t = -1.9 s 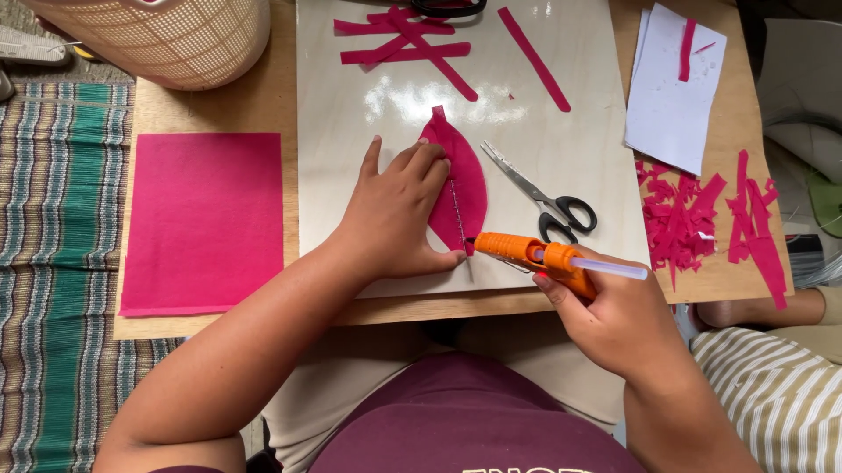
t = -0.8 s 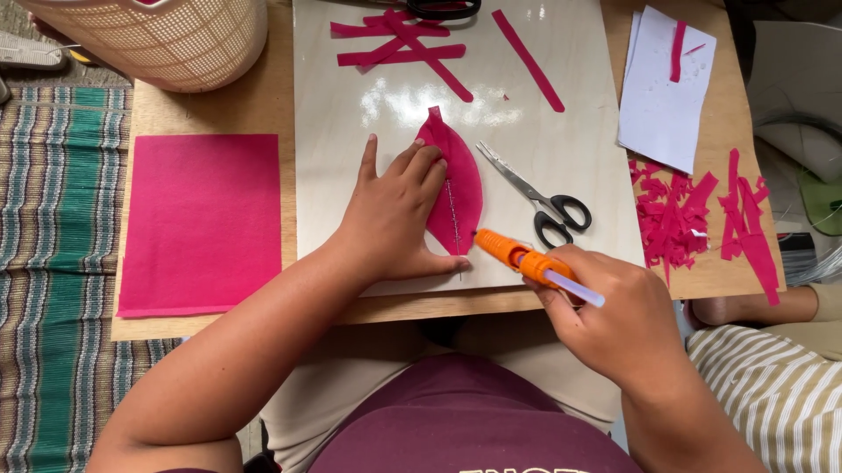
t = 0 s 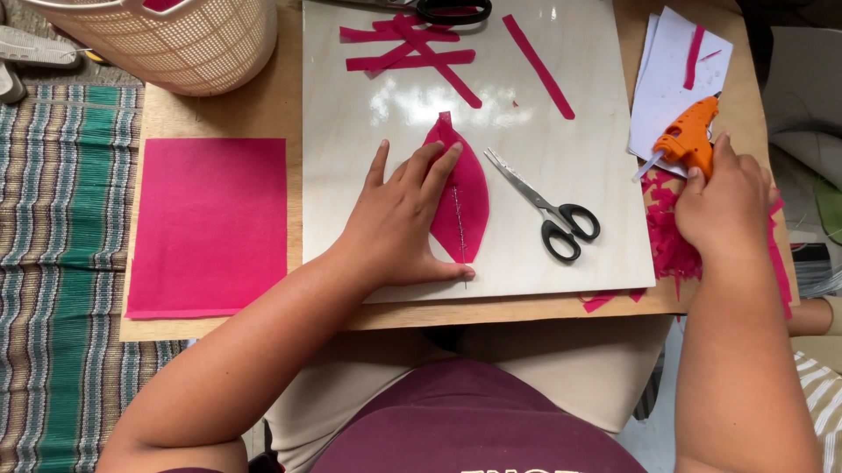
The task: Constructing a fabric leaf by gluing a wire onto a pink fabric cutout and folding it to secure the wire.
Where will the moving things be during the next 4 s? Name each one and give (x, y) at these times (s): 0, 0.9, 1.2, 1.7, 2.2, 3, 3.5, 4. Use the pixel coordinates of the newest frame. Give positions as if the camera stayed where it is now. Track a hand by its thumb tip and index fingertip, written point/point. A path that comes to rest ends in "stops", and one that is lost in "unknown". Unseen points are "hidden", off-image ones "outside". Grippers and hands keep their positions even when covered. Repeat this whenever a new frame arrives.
left hand: (472, 281)/(456, 146) (472, 284)/(435, 130) (473, 284)/(456, 150) (472, 282)/(448, 180) stops
right hand: (699, 170)/(729, 133) (456, 133)/(454, 133) (470, 201)/(467, 198) (475, 249)/(471, 249) (476, 247)/(470, 251) (480, 247)/(471, 257) (475, 247)/(471, 259) (495, 233)/(466, 202)

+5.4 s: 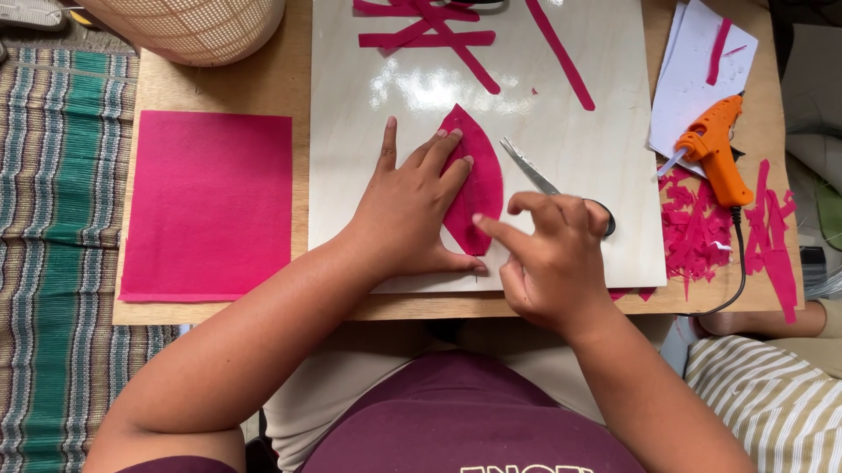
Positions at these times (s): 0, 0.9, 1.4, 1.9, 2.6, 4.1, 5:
orange hot glue gun: (713, 142) (713, 142) (713, 142) (713, 142) (713, 142) (794, 153) (547, 262)
left hand: (485, 277)/(466, 163) (488, 272)/(467, 165) (485, 266)/(468, 168) (477, 237)/(470, 163) (477, 233)/(471, 167) (473, 232)/(467, 166) (465, 222)/(464, 170)
right hand: (520, 255)/(477, 225) (510, 285)/(471, 242) (538, 256)/(515, 220) (523, 250)/(504, 237) (763, 192)/(780, 145) (761, 187)/(762, 167) (562, 285)/(561, 301)

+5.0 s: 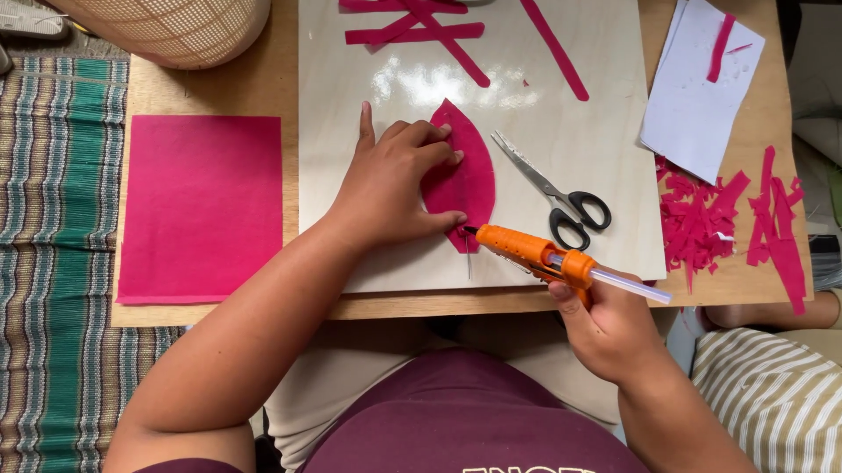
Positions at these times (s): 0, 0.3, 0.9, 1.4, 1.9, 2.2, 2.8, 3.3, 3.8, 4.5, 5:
orange hot glue gun: (542, 256) (538, 255) (536, 254) (538, 256) (537, 262) (535, 262) (531, 257) (605, 227) (723, 158) (724, 167) (724, 167)
left hand: (457, 218)/(455, 165) (456, 217)/(454, 166) (451, 226)/(453, 168) (451, 229)/(454, 169) (451, 229)/(453, 170) (451, 228)/(453, 169) (452, 229)/(454, 170) (459, 233)/(457, 165) (461, 227)/(460, 163) (463, 231)/(459, 165) (429, 188)/(461, 164)
right hand: (558, 280)/(558, 296) (554, 275)/(554, 284) (552, 275)/(555, 280) (551, 277)/(553, 281) (549, 285)/(552, 290) (547, 284)/(551, 289) (539, 280)/(538, 275) (621, 267)/(618, 222) (716, 194)/(763, 160) (610, 202)/(613, 171) (508, 215)/(485, 210)

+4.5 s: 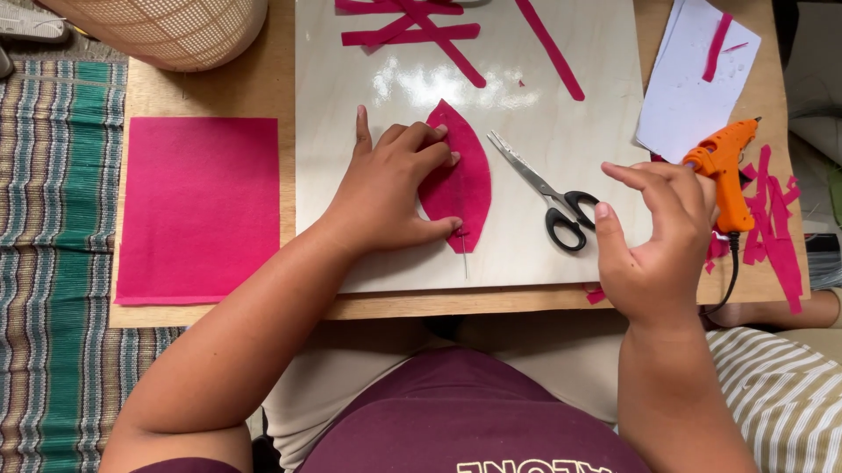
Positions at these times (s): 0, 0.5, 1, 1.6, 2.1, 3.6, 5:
left hand: (458, 231)/(454, 165) (425, 188)/(456, 164) (411, 194)/(448, 170) (413, 195)/(448, 171) (414, 196)/(445, 172) (415, 197)/(446, 170) (422, 189)/(455, 164)
right hand: (604, 201)/(608, 170) (503, 215)/(480, 210) (485, 217)/(456, 222) (475, 212)/(455, 225) (470, 212)/(455, 230) (466, 231)/(465, 226) (512, 270)/(462, 248)

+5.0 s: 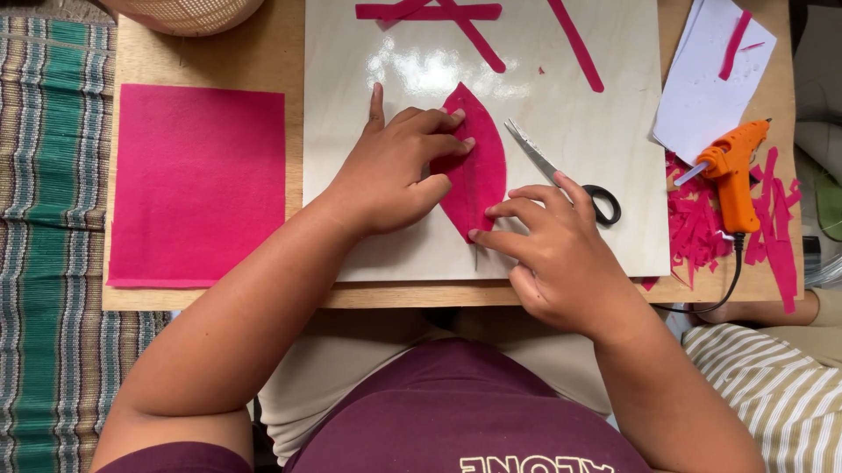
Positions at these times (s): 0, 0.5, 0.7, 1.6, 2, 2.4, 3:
pink fabric leaf with wire stem: (470, 166) (470, 166) (470, 166) (470, 166) (470, 166) (470, 166) (510, 173)
left hand: (438, 177)/(471, 152) (441, 177)/(472, 152) (438, 178)/(471, 151) (430, 179)/(466, 151) (440, 102)/(485, 95) (320, 23)/(407, 31) (21, 245)/(116, 203)
right hand: (527, 264)/(477, 239) (535, 264)/(479, 235) (517, 267)/(479, 245) (492, 284)/(496, 256) (475, 285)/(479, 257) (478, 277)/(485, 271) (669, 231)/(671, 233)

